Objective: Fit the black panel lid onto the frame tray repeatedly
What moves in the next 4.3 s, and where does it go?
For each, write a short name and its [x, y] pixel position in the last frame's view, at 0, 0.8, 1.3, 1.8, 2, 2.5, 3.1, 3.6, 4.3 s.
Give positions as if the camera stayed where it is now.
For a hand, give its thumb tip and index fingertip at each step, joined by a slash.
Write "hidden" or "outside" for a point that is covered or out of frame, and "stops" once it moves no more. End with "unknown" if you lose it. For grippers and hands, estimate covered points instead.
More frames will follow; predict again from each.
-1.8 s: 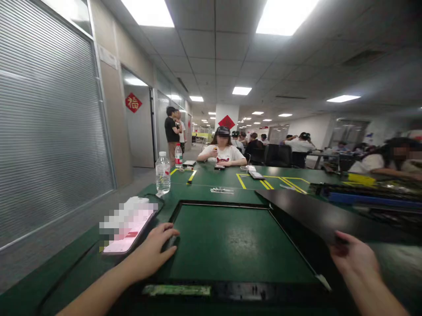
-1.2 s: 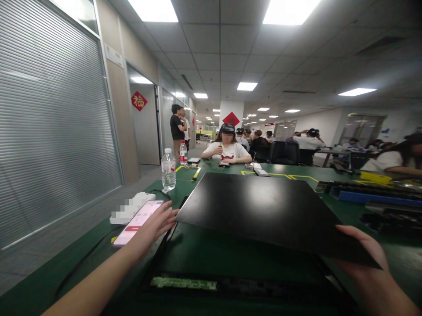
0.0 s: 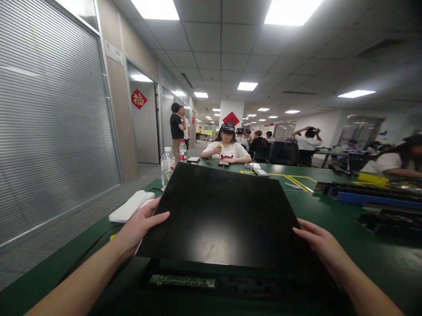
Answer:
flat black panel lid: [226, 214] [232, 224] [233, 227] [233, 225] [233, 224] [232, 226] [233, 227] stops
left hand: [172, 212]/[174, 196] [180, 226]/[183, 210] [179, 237]/[185, 214] [181, 233]/[178, 210] [181, 232]/[177, 210] [179, 233]/[177, 212] [179, 233]/[178, 212] stops
right hand: [294, 229]/[290, 219] [294, 232]/[293, 228] [296, 233]/[295, 226] [295, 233]/[294, 226] [296, 232]/[294, 226] [296, 231]/[295, 230] [296, 232]/[296, 232] stops

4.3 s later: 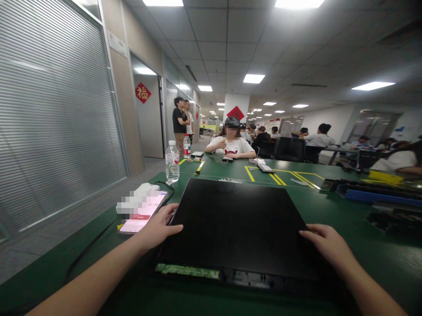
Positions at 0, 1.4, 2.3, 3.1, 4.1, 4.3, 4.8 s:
left hand: [184, 226]/[184, 207] [183, 228]/[183, 211] [179, 213]/[179, 198] [182, 220]/[182, 208] [184, 222]/[183, 210] [185, 224]/[184, 212] [184, 226]/[183, 212]

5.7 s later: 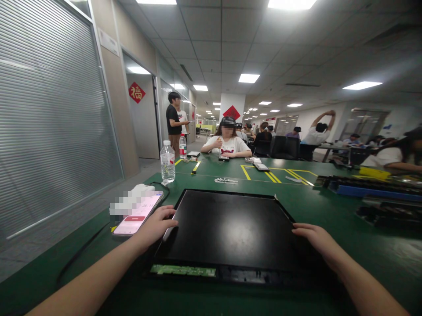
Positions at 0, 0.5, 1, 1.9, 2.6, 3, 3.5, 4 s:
left hand: [177, 220]/[178, 214] [177, 222]/[178, 210] [177, 239]/[184, 217] [169, 258]/[190, 226] [174, 237]/[185, 223] [172, 224]/[179, 220] [170, 226]/[179, 220] [171, 225]/[180, 216]
right hand: [295, 229]/[291, 226] [296, 229]/[291, 225] [295, 231]/[290, 226] [295, 232]/[291, 229] [295, 232]/[290, 229] [305, 239]/[290, 228] [310, 239]/[293, 227] unknown

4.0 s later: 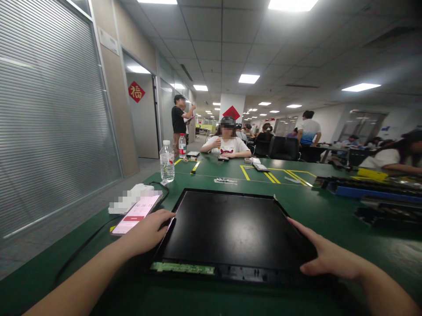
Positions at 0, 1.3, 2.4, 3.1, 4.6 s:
flat black panel lid: [230, 226] [229, 227] [231, 222] [231, 221] [232, 213]
left hand: [170, 225]/[179, 216] [166, 227]/[178, 217] [168, 218]/[177, 207] [173, 211]/[170, 199] [175, 202]/[178, 192]

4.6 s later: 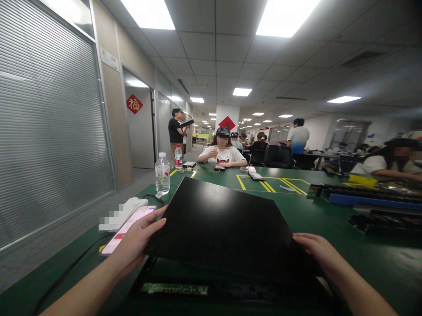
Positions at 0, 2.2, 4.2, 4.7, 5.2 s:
flat black panel lid: [226, 226] [334, 228] [325, 215] [288, 213] [240, 209]
right hand: [292, 236]/[291, 234] [333, 242]/[349, 241] [330, 232]/[338, 226] unknown

